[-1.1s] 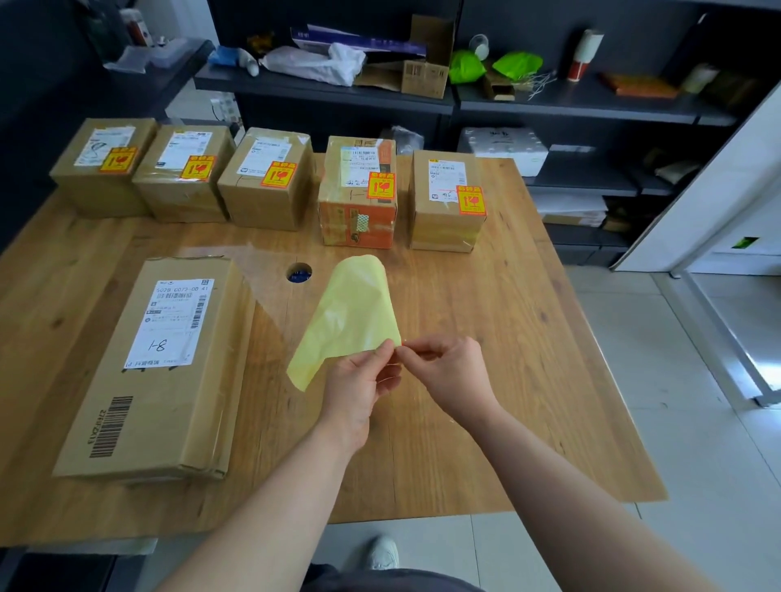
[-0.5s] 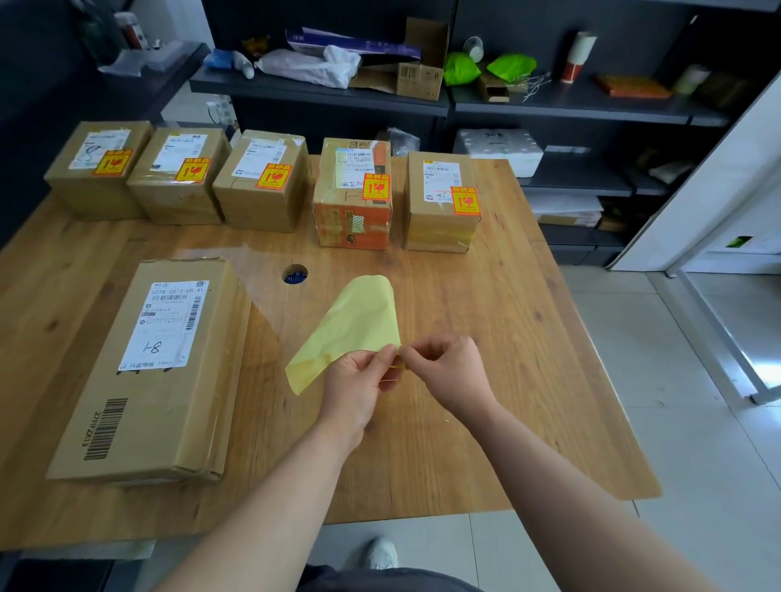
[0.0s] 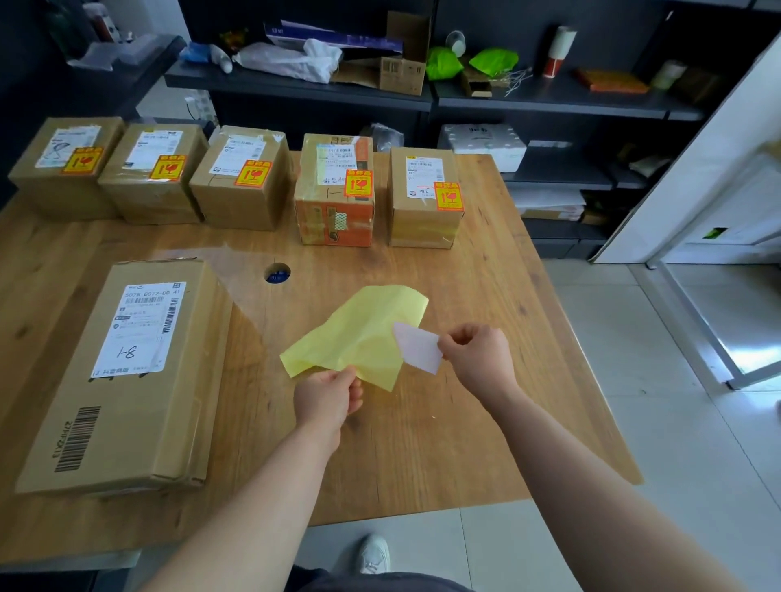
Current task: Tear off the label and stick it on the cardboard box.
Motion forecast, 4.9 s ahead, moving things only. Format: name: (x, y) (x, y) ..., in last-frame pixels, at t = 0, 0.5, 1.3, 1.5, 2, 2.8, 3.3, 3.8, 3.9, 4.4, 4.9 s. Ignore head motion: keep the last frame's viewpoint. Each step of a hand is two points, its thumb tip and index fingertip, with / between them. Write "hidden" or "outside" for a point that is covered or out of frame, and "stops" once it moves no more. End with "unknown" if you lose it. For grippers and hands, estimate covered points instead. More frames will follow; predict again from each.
yellow backing sheet: (360, 334) (334, 347) stops
red and yellow fragile label: (417, 347) (418, 340) (284, 353) (214, 355) (154, 375) stops
left hand: (351, 370)/(355, 377) (396, 349)/(402, 377) (264, 356)/(264, 361) (195, 359)/(193, 369) (129, 372)/(112, 401) (136, 372)/(100, 396) (135, 372)/(95, 398) (133, 373)/(89, 402) (133, 375)/(91, 402) (143, 370)/(131, 359) (137, 386)/(149, 340)
right hand: (446, 342)/(443, 351) (434, 353)/(438, 359) (296, 344)/(308, 341) (235, 346)/(236, 362) (181, 359)/(179, 382) (186, 363)/(192, 384) (180, 362)/(192, 376) (177, 364)/(192, 378) (176, 364)/(193, 378) (174, 365)/(194, 362) (153, 381)/(178, 334)

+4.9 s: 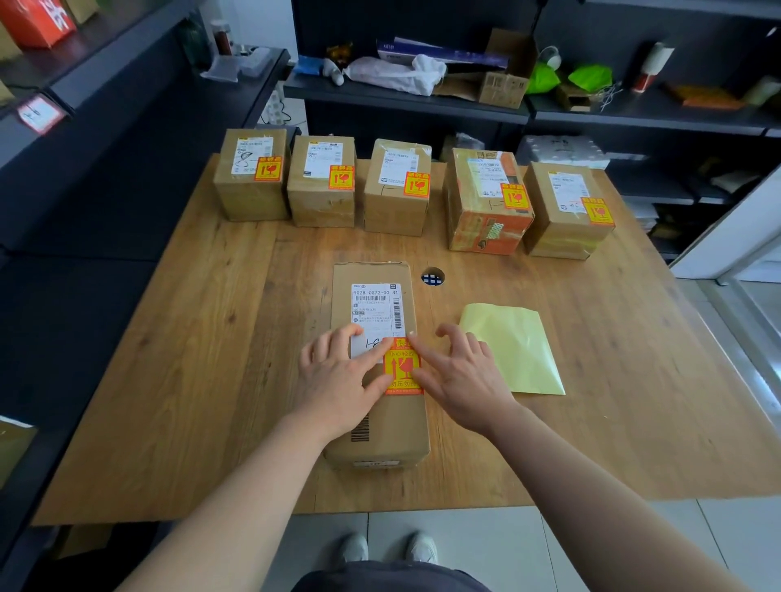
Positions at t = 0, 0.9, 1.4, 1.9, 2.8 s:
red and yellow fragile label: (403, 366) (401, 369) (401, 369) (327, 294) (258, 255)
long cardboard box: (377, 360) (377, 360) (375, 367) (303, 297) (241, 260)
left hand: (390, 371)/(388, 332) (385, 387)/(368, 333) (360, 386)/(323, 359) (280, 316)/(273, 306) (220, 271)/(215, 267)
right hand: (412, 367)/(410, 328) (427, 378)/(431, 337) (426, 382)/(426, 363) (343, 304)/(342, 304) (268, 263)/(272, 275)

